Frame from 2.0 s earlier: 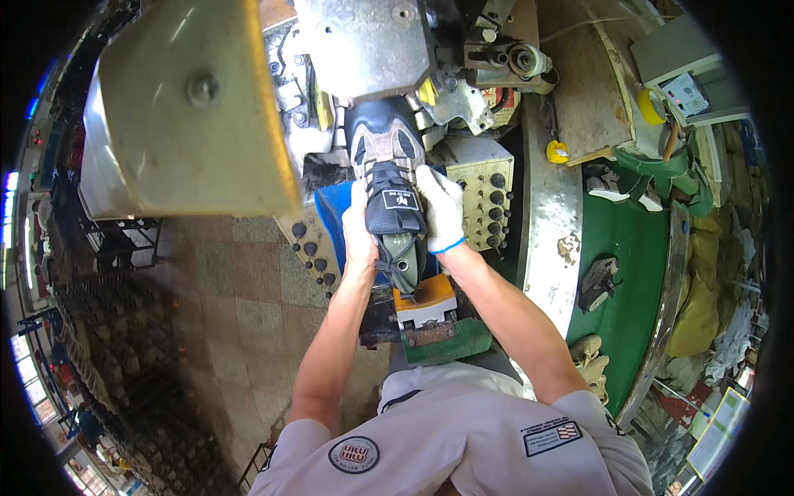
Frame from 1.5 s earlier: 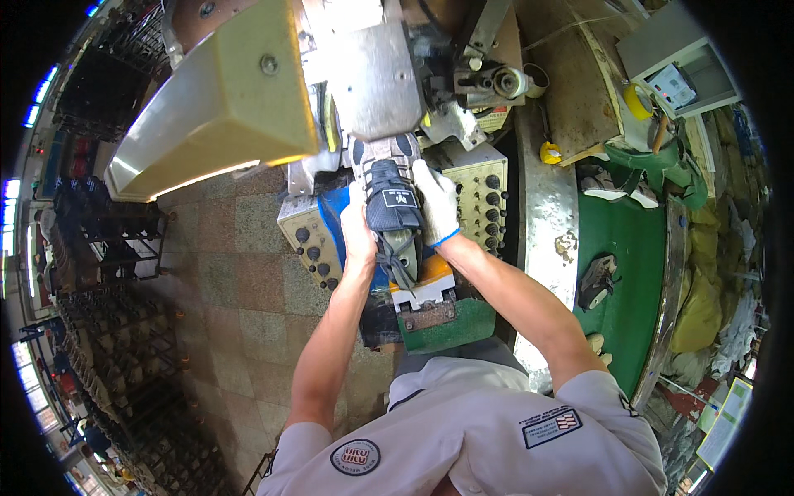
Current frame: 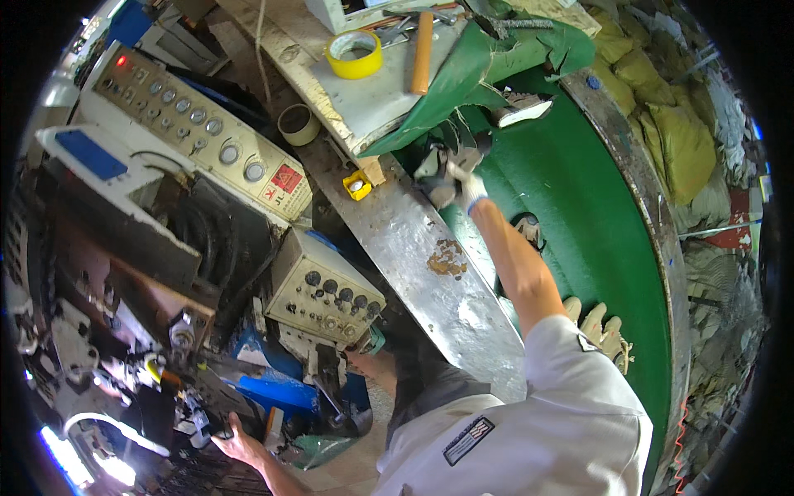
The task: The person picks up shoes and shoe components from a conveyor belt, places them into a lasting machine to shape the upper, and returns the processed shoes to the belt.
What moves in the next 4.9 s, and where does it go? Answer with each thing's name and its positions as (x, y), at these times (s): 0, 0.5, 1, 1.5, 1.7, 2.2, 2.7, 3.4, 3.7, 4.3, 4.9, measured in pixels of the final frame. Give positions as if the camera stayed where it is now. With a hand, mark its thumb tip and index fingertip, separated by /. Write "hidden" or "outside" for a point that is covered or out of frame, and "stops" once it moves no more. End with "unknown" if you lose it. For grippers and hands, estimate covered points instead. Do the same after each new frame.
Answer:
grey and black shoe on a last: (213, 419) (244, 406) hidden hidden hidden hidden hidden hidden hidden hidden hidden
grey and black shoe on a last: (440, 174) (298, 387) (223, 430) (210, 405) (212, 401) (216, 398) (225, 393) (230, 390) (230, 390) (289, 469) (433, 347)
left hand: (229, 414)/(215, 421) (251, 433)/(230, 417) (208, 408)/(206, 395) (211, 393)/(217, 377) (212, 392)/(224, 376) (207, 390)/(222, 377) (217, 387)/(227, 375) (336, 413)/(303, 404) (329, 412)/(306, 398) (289, 492)/(298, 466) (226, 425)/(207, 422)
right hand: (448, 166)/(447, 167) (331, 343)/(311, 347) (234, 389)/(231, 384) (211, 367)/(208, 366) (215, 367)/(213, 369) (218, 361)/(216, 366) (216, 358)/(219, 366) (351, 343)/(336, 335) (338, 351)/(333, 339) (257, 440)/(243, 423) (447, 292)/(431, 291)

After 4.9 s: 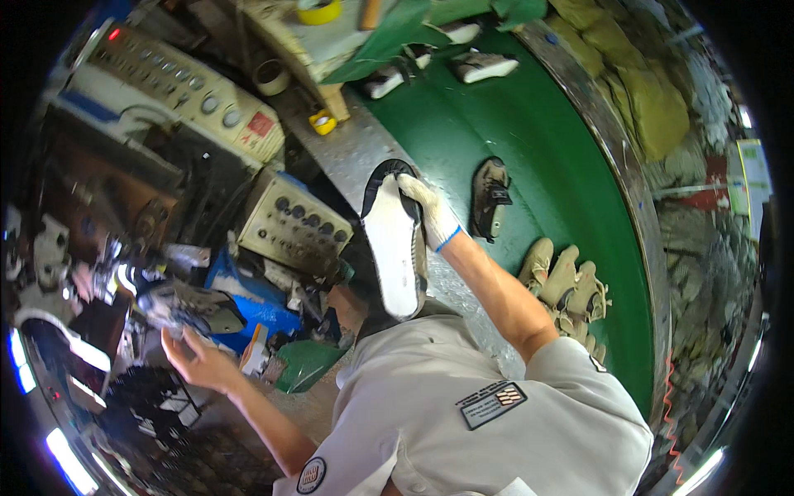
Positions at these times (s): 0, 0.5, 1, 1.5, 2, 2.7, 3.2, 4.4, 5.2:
grey and black shoe on a last: hidden hidden hidden (287, 315) (205, 347) (238, 330) (320, 290) (441, 177) (534, 177)
grey and black shoe on a last: (395, 239) (466, 168) (475, 182) stops
left hand: (188, 327)/(170, 327) (209, 334)/(195, 330) (238, 363)/(236, 361) (298, 314)/(303, 315) (220, 367)/(194, 351) (215, 369)/(200, 339) (266, 260)/(270, 236) (441, 99)/(458, 120) (284, 317)/(273, 313)
right hand: (404, 180)/(390, 184) (454, 170)/(471, 150) (429, 242)/(434, 220) (434, 253)/(438, 235) (297, 314)/(295, 262) (298, 352)/(271, 315) (333, 282)/(334, 213) (489, 222)/(485, 220) (528, 197)/(551, 197)

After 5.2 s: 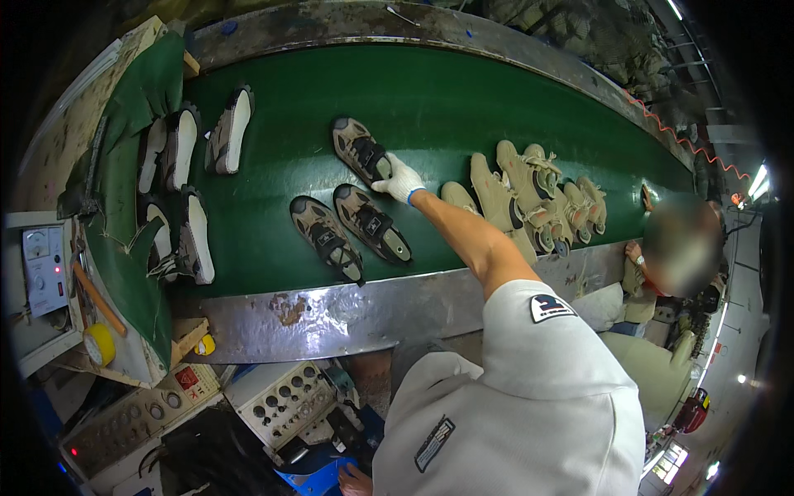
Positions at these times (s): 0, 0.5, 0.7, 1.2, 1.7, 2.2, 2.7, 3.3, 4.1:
grey and black shoe on a last: (362, 151) (395, 142) stops
grey and black shoe on a last: (230, 130) (230, 130) (238, 128) (254, 236) (274, 435) (315, 490) outside outside outside
left hand: (345, 462)/(338, 465) (354, 458)/(348, 462) (354, 463)/(350, 468) (349, 452)/(351, 456) (315, 478)/(311, 470) outside outside outside outside
right hand: (376, 182)/(394, 150) (259, 140)/(282, 129) (228, 137)/(249, 127) (251, 256)/(248, 255) (298, 433)/(292, 426) (307, 474)/(298, 467) outside outside outside

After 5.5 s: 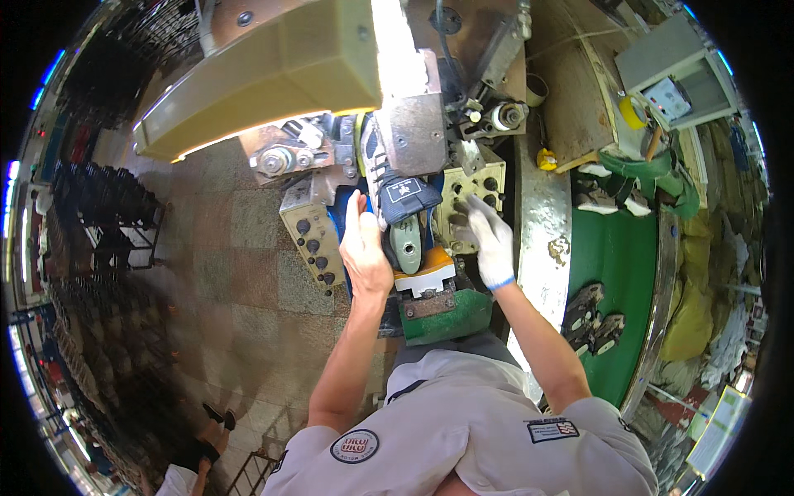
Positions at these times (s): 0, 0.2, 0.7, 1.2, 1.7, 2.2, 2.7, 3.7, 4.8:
grey and black shoe on a last: (399, 198) (400, 189) (388, 193) (384, 184) (460, 256) (498, 298) (489, 320) (508, 312) (604, 338)
left hand: (372, 212)/(360, 193) (434, 213)/(371, 182) (415, 208)/(374, 183) (414, 202)/(378, 184) (428, 288)/(456, 263) (513, 225)/(527, 247) (544, 293)/(527, 281) (581, 309)/(580, 293) (425, 276)/(417, 270)
right hand: (473, 212)/(468, 199) (469, 265)/(478, 235) (451, 288)/(461, 252) (451, 289)/(461, 252) (554, 219)/(486, 197) (550, 330)/(555, 246) (540, 340)/(539, 272) (579, 336)/(582, 272) (599, 248)/(596, 260)

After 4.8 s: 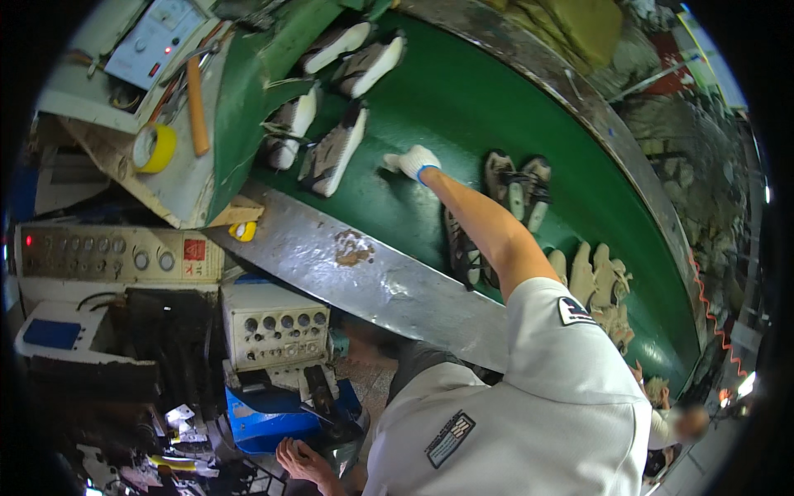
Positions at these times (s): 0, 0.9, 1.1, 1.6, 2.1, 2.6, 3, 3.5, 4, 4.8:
grey and black shoe on a last: (335, 151) (274, 404) (260, 442) (231, 460) (227, 454) (224, 452) (224, 450) (234, 454) (239, 459) (224, 460)
grey and black shoe on a last: (290, 126) (290, 126) (290, 126) (290, 126) (290, 126) (290, 126) (290, 126) (290, 126) (290, 126) (317, 131)
left hand: (295, 444)/(291, 443) (228, 423)/(225, 402) (228, 436)/(227, 425) (224, 460)/(217, 452) (224, 456)/(226, 439) (227, 449)/(224, 434) (226, 447)/(230, 430) (225, 450)/(228, 435) (245, 478)/(238, 466) (235, 456)/(223, 462)
right hand: (387, 161)/(409, 159) (276, 378)/(270, 379) (257, 423)/(250, 412) (222, 446)/(218, 434) (216, 436)/(213, 426) (214, 434)/(215, 428) (218, 432)/(217, 428) (212, 427)/(215, 428) (287, 342)/(289, 327) (306, 114)/(314, 104)

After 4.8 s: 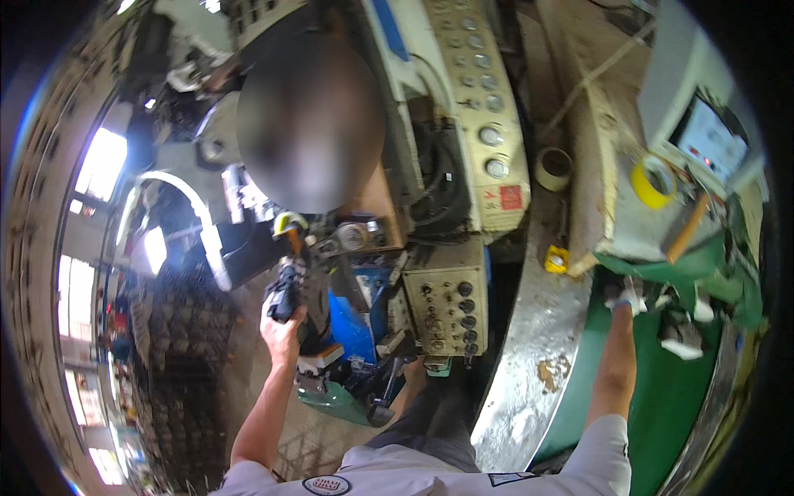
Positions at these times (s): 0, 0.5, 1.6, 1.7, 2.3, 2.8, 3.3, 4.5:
grey and black shoe on a last: (287, 293) (292, 299) hidden hidden hidden hidden hidden (226, 393)
grey and black shoe on a last: (624, 295) (516, 376) (296, 305) (295, 301) (309, 297) (313, 299) (327, 312) (282, 315)
left hand: (301, 310)/(283, 291) (299, 325)/(280, 304) (286, 291)/(284, 274) (290, 291)/(299, 280) (302, 284)/(324, 292) (303, 287)/(327, 292) (300, 285)/(329, 286) (213, 396)/(212, 375)
right hand: (629, 273)/(636, 274) (551, 388)/(537, 357) (329, 288)/(326, 277) (326, 285)/(323, 277) (338, 281)/(331, 284) (340, 275)/(332, 276) (352, 278)/(356, 267) (318, 395)/(330, 372)

